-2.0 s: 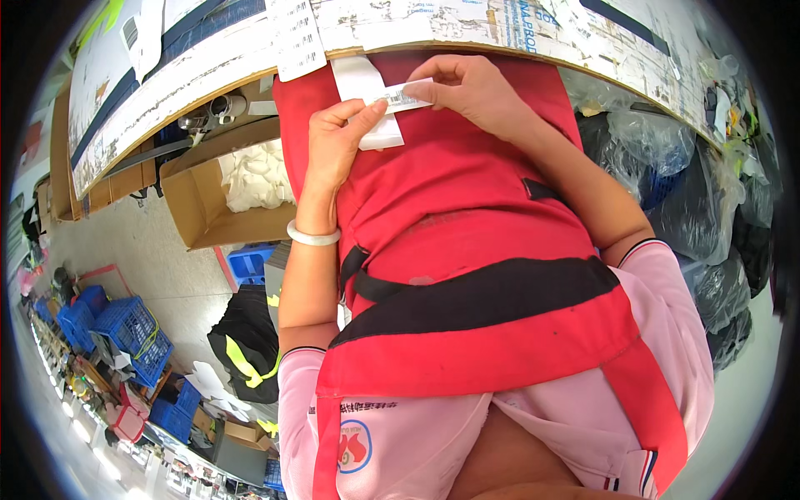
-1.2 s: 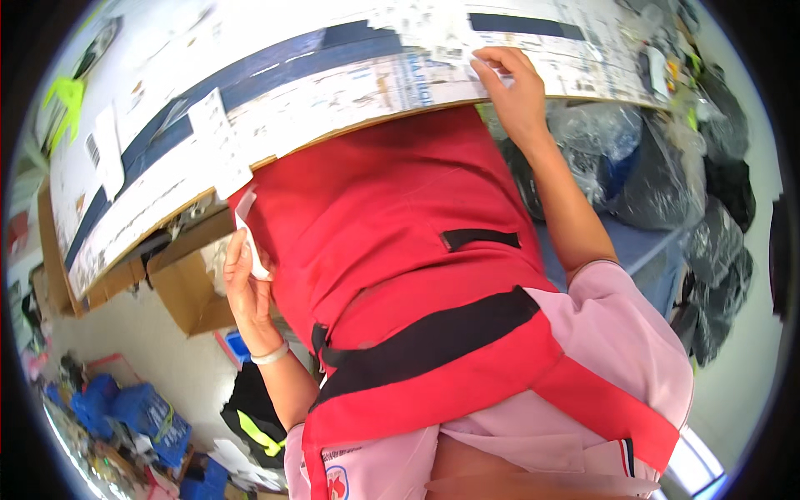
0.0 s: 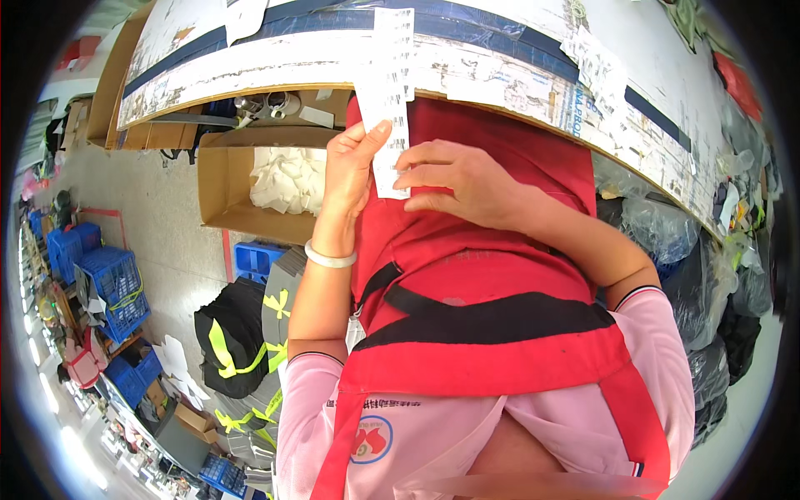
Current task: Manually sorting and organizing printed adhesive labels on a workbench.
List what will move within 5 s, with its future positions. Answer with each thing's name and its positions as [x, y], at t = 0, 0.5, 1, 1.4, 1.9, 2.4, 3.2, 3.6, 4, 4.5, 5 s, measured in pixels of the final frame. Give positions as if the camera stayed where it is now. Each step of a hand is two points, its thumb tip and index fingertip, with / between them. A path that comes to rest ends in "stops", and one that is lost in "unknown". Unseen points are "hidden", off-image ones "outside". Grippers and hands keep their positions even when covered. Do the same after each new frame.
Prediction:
white barcode label strip: [386, 137] [414, 165] [427, 181] [424, 179] [398, 179] [383, 177] [410, 170] [407, 171] stops
small barcode label: hidden [425, 114] [441, 136] [442, 135] [467, 118] [436, 143] [480, 87] [468, 85] stops
left hand: [383, 124]/[395, 122] [416, 131]/[423, 134] [448, 142]/[451, 140] [443, 138]/[444, 130] [398, 147]/[405, 144] [371, 140]/[379, 136] [409, 131]/[414, 135] stops
right hand: [414, 199]/[409, 184] [460, 133]/[454, 138] [471, 136]/[461, 139] [467, 137]/[457, 144] [494, 105]/[494, 102] [449, 132]/[455, 131] [494, 84]/[495, 91] [487, 81]/[489, 90] [485, 81]/[488, 90] stops

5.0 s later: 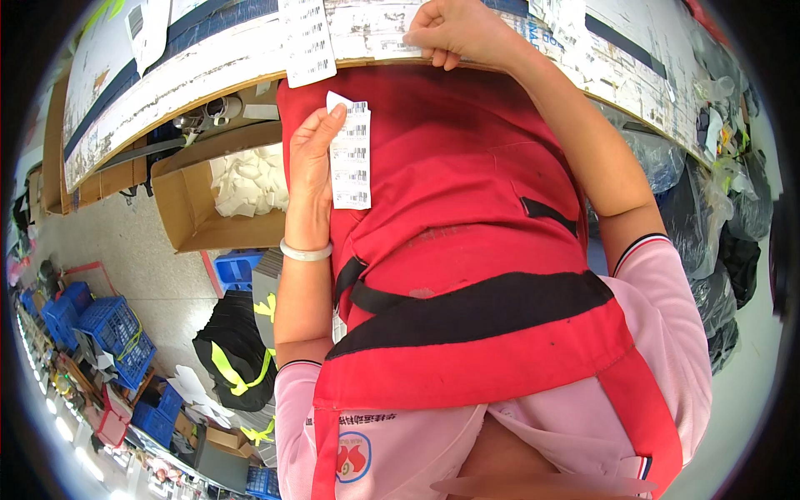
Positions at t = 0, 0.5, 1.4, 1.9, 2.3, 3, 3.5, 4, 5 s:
white barcode label strip: [350, 152] [355, 149] [377, 150] [368, 157] stops
small barcode label: [394, 45] [426, 40] hidden hidden hidden hidden hidden hidden hidden
small barcode label: [354, 107] [359, 104] [385, 110] [404, 116] [446, 23] [438, 21] [406, 45] [400, 45] [446, 43]
left hand: [338, 109]/[346, 111] [344, 111]/[348, 109] [372, 111]/[376, 112] [339, 98]/[357, 103] [343, 97]/[367, 105] stops
right hand: [411, 35]/[422, 45] [438, 30]/[446, 42] [415, 105]/[411, 109] [398, 115]/[396, 105] [463, 19]/[458, 4] [454, 23]/[450, 5] [422, 35]/[426, 42] [415, 35]/[422, 42] [468, 33]/[467, 45]

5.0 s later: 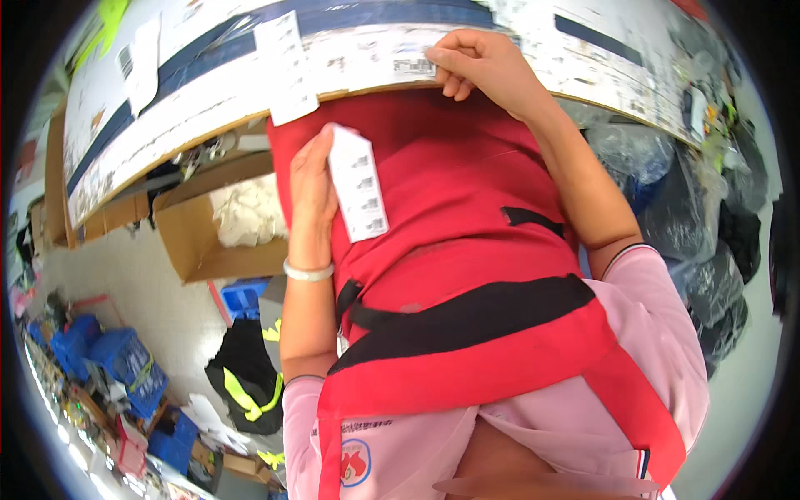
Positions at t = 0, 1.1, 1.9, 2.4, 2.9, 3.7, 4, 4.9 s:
white barcode label strip: [358, 182] [360, 170] [374, 184] [376, 188] [377, 185] [375, 183] [374, 183] [366, 183]
small barcode label: [354, 162] [358, 154] [366, 159] [364, 163] [378, 95] [370, 74] [370, 74] [456, 54]
left hand: [327, 131]/[350, 133] [352, 152]/[336, 108] [363, 158]/[369, 152] [376, 174]/[379, 163] [336, 139]/[374, 159] [345, 140]/[371, 158] [344, 139]/[370, 157] [339, 161]/[360, 145]
right hand: [433, 54]/[434, 65] [377, 167]/[379, 172] [389, 134]/[388, 133] [380, 146]/[379, 147] [398, 84]/[395, 87] [380, 63]/[388, 68] [386, 60]/[392, 68] [472, 51]/[469, 54]

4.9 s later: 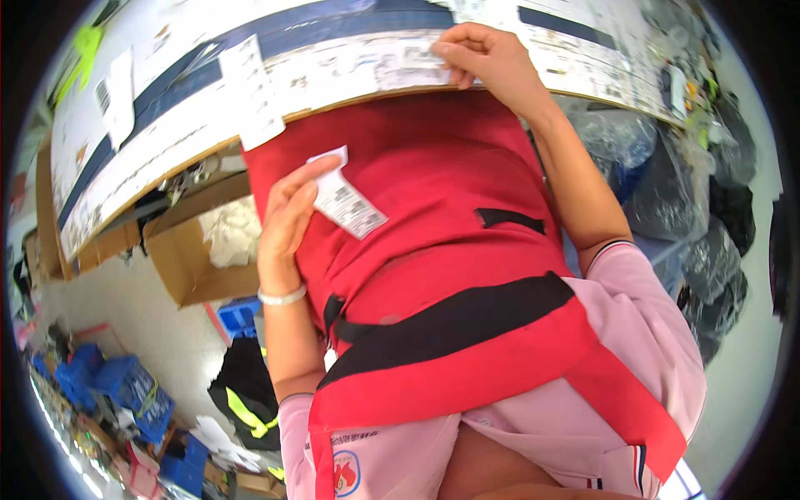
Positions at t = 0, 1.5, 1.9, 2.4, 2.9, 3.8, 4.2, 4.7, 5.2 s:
white barcode label strip: [341, 196] [345, 172] [346, 187] [346, 186] [345, 186] [342, 177] [329, 163] [338, 162] [338, 178]
small barcode label: [336, 196] [342, 124] [340, 84] [337, 84] [336, 85] [516, 50] hidden hidden hidden
small barcode label: [351, 211] hidden [360, 205] [359, 203] [360, 203] [360, 196] [350, 176] [342, 166] [344, 87]
small barcode label: [366, 225] hidden [373, 223] [372, 223] [372, 222] [372, 214] [364, 192] [360, 182] [358, 214]
left hand: [313, 177]/[333, 159] [319, 162]/[348, 169] [329, 155]/[351, 164] [333, 160]/[350, 162] [333, 161]/[348, 161] [349, 181]/[350, 158] [335, 162]/[342, 150] [352, 174]/[353, 162] [321, 152]/[351, 167]
right hand: [438, 52]/[437, 56] [359, 111]/[359, 114] [360, 66]/[364, 75] [354, 68]/[360, 75] [354, 70]/[360, 78] [517, 49]/[529, 47] [373, 180]/[377, 180] [360, 149]/[359, 148] [358, 73]/[363, 78]

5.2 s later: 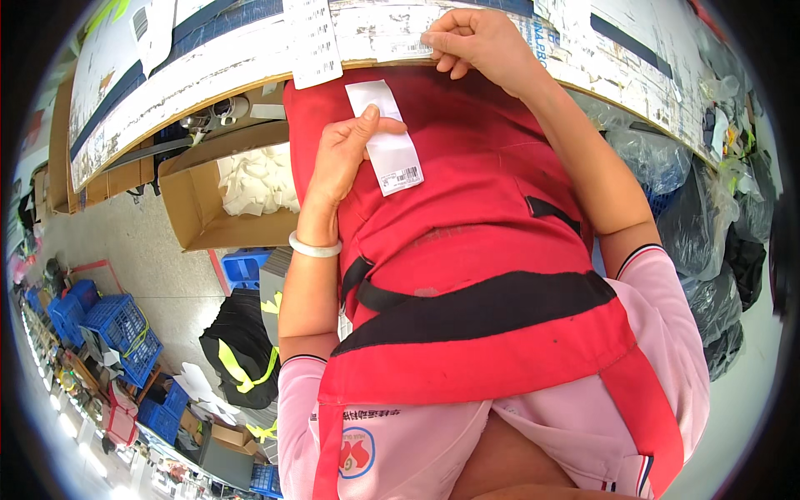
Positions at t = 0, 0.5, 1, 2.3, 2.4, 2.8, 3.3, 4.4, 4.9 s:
white barcode label strip: [385, 137] [385, 137] [384, 137] [385, 115] [381, 115] [381, 114] [386, 128] [387, 129] [378, 132]
small barcode label: [400, 179] [399, 178] [399, 179] [401, 129] [392, 123] [402, 125] [407, 42] [400, 47] [493, 28]
left hand: [373, 107]/[399, 130] [375, 111]/[399, 130] [377, 111]/[399, 130] [391, 125]/[397, 113] [395, 134]/[399, 122] [387, 128]/[397, 131] [375, 112]/[398, 129] [379, 116]/[397, 130] [373, 123]/[388, 128]
right hand: [428, 36]/[430, 43] [423, 32]/[427, 42] [421, 33]/[423, 44] [420, 134]/[421, 139] [413, 126]/[413, 133] [423, 106]/[421, 105] [430, 33]/[431, 42] [420, 34]/[424, 44] [517, 23]/[511, 28]

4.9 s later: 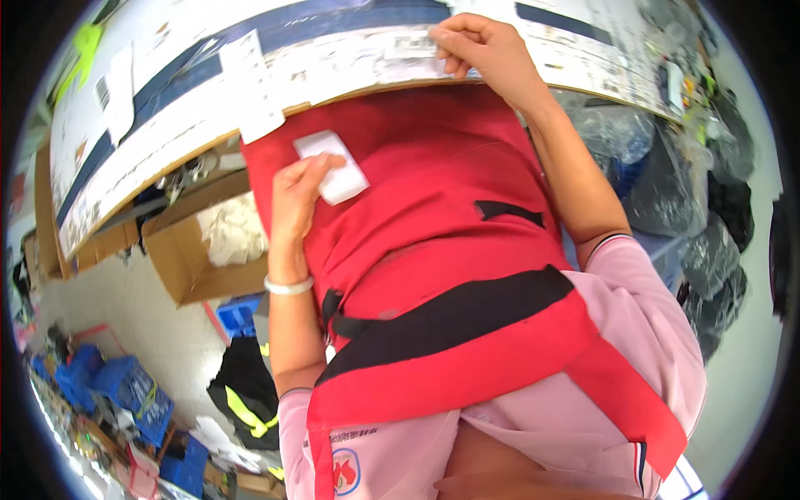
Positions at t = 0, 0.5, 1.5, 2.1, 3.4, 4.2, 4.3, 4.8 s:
white barcode label strip: [331, 166] [267, 183] hidden hidden hidden hidden hidden hidden
white barcode label strip: [251, 85] [251, 85] [254, 83] [300, 113] [336, 195] [321, 190] stops
small barcode label: [416, 45] [515, 41] hidden hidden hidden hidden hidden hidden
small barcode label: hidden hidden hidden hidden [335, 145] [312, 63] stops
left hand: [325, 158]/[340, 161] [256, 193]/[256, 173] [250, 87]/[224, 77] [279, 131]/[256, 109] [337, 145]/[336, 136] [311, 151]/[319, 151] stops
right hand: [437, 34]/[434, 40] [512, 47]/[526, 40] [388, 109]/[385, 101] [335, 140]/[333, 143] [355, 137]/[350, 144] [329, 106]/[306, 63] [330, 103]/[306, 63] [329, 97]/[309, 54]

